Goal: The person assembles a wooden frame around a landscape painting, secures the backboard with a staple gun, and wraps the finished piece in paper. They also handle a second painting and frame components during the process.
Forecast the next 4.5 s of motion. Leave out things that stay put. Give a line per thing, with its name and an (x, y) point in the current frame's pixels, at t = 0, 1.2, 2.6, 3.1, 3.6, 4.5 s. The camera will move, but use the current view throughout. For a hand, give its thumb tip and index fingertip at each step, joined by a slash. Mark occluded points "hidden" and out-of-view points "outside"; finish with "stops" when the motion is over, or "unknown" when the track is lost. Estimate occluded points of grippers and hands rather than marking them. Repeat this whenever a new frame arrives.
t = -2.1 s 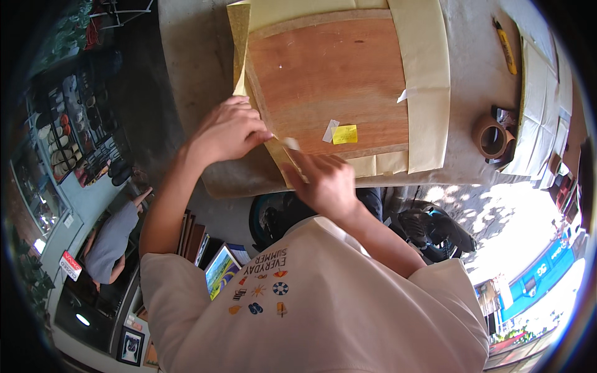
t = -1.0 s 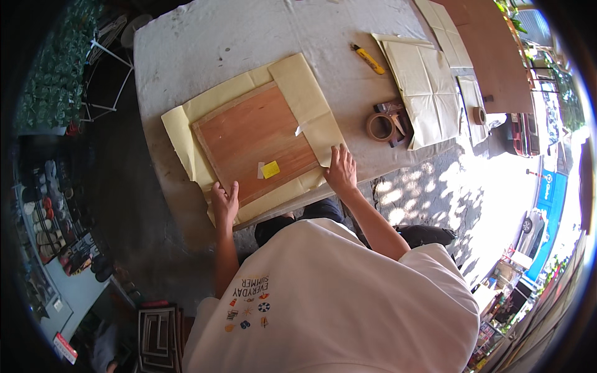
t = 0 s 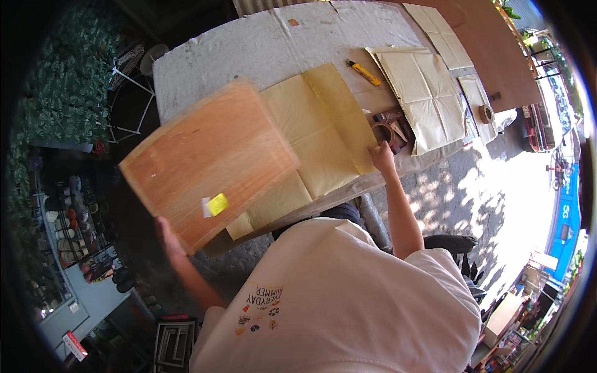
landscape painting on plywood board: (211, 163) (264, 147) (270, 194) (275, 164) (284, 128) hidden
tan wrapping paper sheet: (308, 140) (444, 67) (411, 74) (411, 74) hidden hidden
brown tape roll: (382, 133) (382, 133) (335, 61) (312, 102) (312, 102) hidden
left hand: (159, 215)/(161, 208) (276, 204)/(281, 188) (221, 240)/(220, 235) (208, 178)/(213, 174) (254, 307)/(253, 305) (238, 301)/(242, 298)
right hand: (370, 147)/(378, 145) (464, 131)/(461, 134) (335, 67)/(331, 59) (315, 162)/(311, 146) (259, 176)/(260, 163) (141, 311)/(140, 309)

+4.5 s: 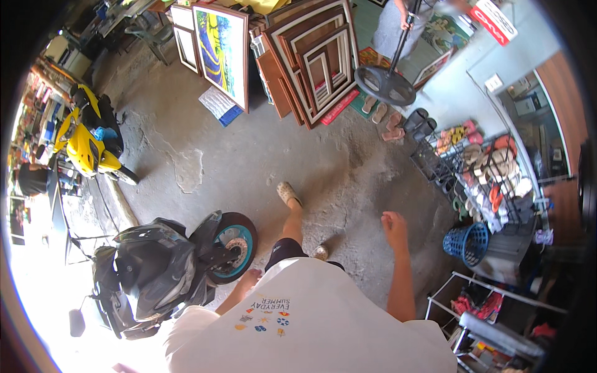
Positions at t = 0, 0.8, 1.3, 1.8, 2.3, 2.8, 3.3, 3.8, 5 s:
dark brown frame with white liner: hidden hidden hidden hidden (304, 67) (304, 67) (308, 68) (317, 75) (284, 69)
large light-brown wooden frame: (315, 61) (315, 61) (324, 57) (326, 68) (353, 76) (373, 94) (384, 131) stops
small light-brown wooden frame: (325, 70) (325, 70) (334, 71) (340, 79) (351, 87) (354, 96) (356, 98) stops
left hand: (263, 273)/(261, 274) (251, 81)/(252, 82) (290, 30)/(289, 23) (292, 34)/(293, 24) (320, 45)/(322, 33) (350, 61)/(352, 49) (304, 76)/(302, 66) (308, 87)/(305, 82) (267, 74)/(274, 73)
right hand: (384, 219)/(386, 215) (344, 97)/(349, 98) (307, 56)/(311, 49) (317, 59)/(320, 60) (333, 67)/(335, 65) (345, 72)/(347, 78) (349, 74)/(351, 79) (355, 72)/(354, 79) (363, 71)/(357, 80)

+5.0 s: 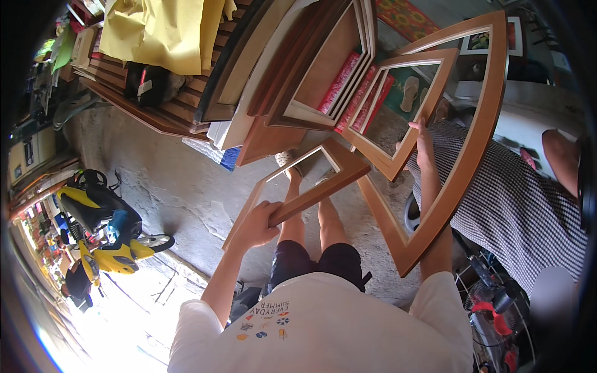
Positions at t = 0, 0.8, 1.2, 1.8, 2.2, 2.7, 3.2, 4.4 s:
dark brown frame with white liner: (294, 191) (265, 222) (266, 225) (267, 223) (266, 224) (266, 227) (267, 227) (284, 224)
large light-brown wooden frame: (434, 145) (423, 138) (422, 139) (422, 141) (420, 139) (418, 138) (417, 137) (411, 140)
left hand: (274, 228)/(281, 206) (252, 261)/(245, 248) (244, 252)/(246, 252) (247, 250)/(249, 251) (248, 251)/(249, 251) (250, 252)/(251, 252) (250, 252)/(251, 252) (256, 244)/(255, 234)
right hand: (421, 119)/(408, 122) (412, 121)/(408, 126) (411, 121)/(408, 133) (408, 124)/(407, 129) (407, 123)/(407, 126) (403, 124)/(403, 127) (393, 128)/(402, 123) (369, 293)/(369, 289)

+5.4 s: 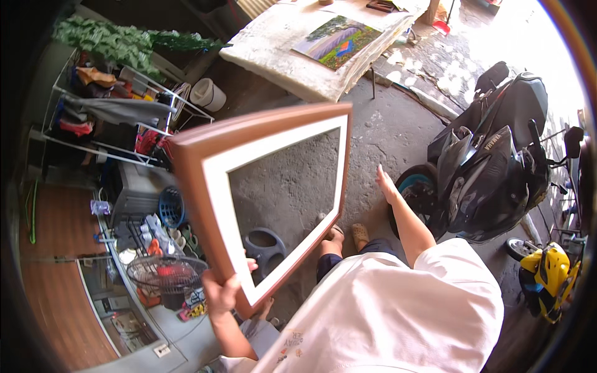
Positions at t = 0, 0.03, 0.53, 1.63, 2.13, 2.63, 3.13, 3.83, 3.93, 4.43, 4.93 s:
landscape painting on plywood board: (337, 41) (337, 41) (337, 41) (337, 41) (337, 41) (342, 47) (342, 47) (343, 47) (343, 46) (320, 11) (325, 30)
dark brown frame with white liner: (275, 200) (272, 188) (323, 114) (345, 58) (341, 53) (346, 59) (346, 59) (346, 56) (346, 55) (335, 27) (328, 40)
left hand: (248, 274)/(249, 256) (236, 262)/(238, 241) (250, 131)/(261, 126) (309, 76)/(315, 82) (308, 67)/(314, 72) (314, 89)/(318, 94) (315, 88)/(318, 93) (321, 83)/(319, 88) (322, 83)/(320, 88) (290, 38)/(288, 38) (283, 62)/(290, 50)
right hand: (380, 169)/(376, 175) (383, 159)/(376, 166) (410, 109)/(405, 115) (374, 26)/(376, 31) (370, 24)/(374, 29) (372, 24)/(374, 30) (375, 24)/(376, 30) (381, 25)/(378, 28) (380, 24)/(378, 27) outside (347, 3)/(338, 4)

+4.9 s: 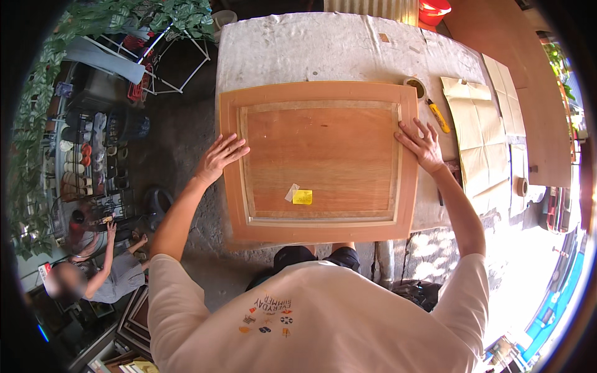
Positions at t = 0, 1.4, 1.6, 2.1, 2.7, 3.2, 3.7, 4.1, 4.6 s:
left hand: (229, 152)/(248, 146) (267, 145)/(248, 131) (277, 191)/(254, 179) (275, 189)/(256, 188) (294, 142)/(281, 127) (318, 117)/(304, 110) (321, 111)/(315, 113) (321, 114)/(315, 114) (321, 138)/(322, 121)
right hand: (409, 143)/(397, 133) (382, 141)/(394, 130) (378, 186)/(393, 182) (375, 186)/(387, 190) (376, 191)/(387, 188) (397, 210)/(400, 208) (384, 206)/(388, 200) (378, 208)/(387, 199) (379, 207)/(388, 195)

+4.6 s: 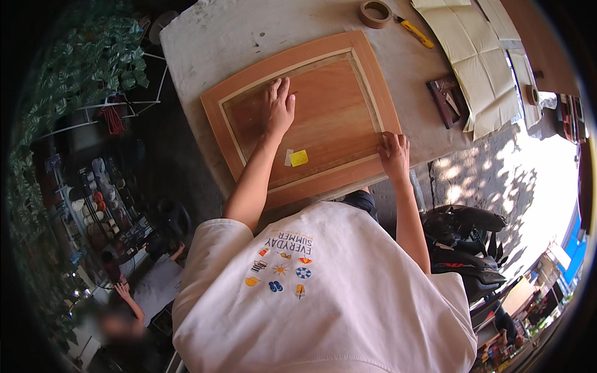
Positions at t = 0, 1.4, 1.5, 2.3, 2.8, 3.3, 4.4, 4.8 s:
landscape painting on plywood board: (302, 119) (314, 124) stops
dark red staple gun: (448, 101) (448, 101) (445, 96) (446, 107) (355, 82) (251, 104) stops
left hand: (294, 95)/(288, 78) (249, 144)/(228, 149) (269, 121)/(264, 123) unknown
right hand: (381, 146)/(386, 131) (398, 101)/(416, 97) (435, 115)/(450, 100) (446, 113)/(440, 105) (370, 96)/(360, 83) (274, 101)/(276, 96) (267, 98)/(273, 92) (274, 96)/(276, 90)

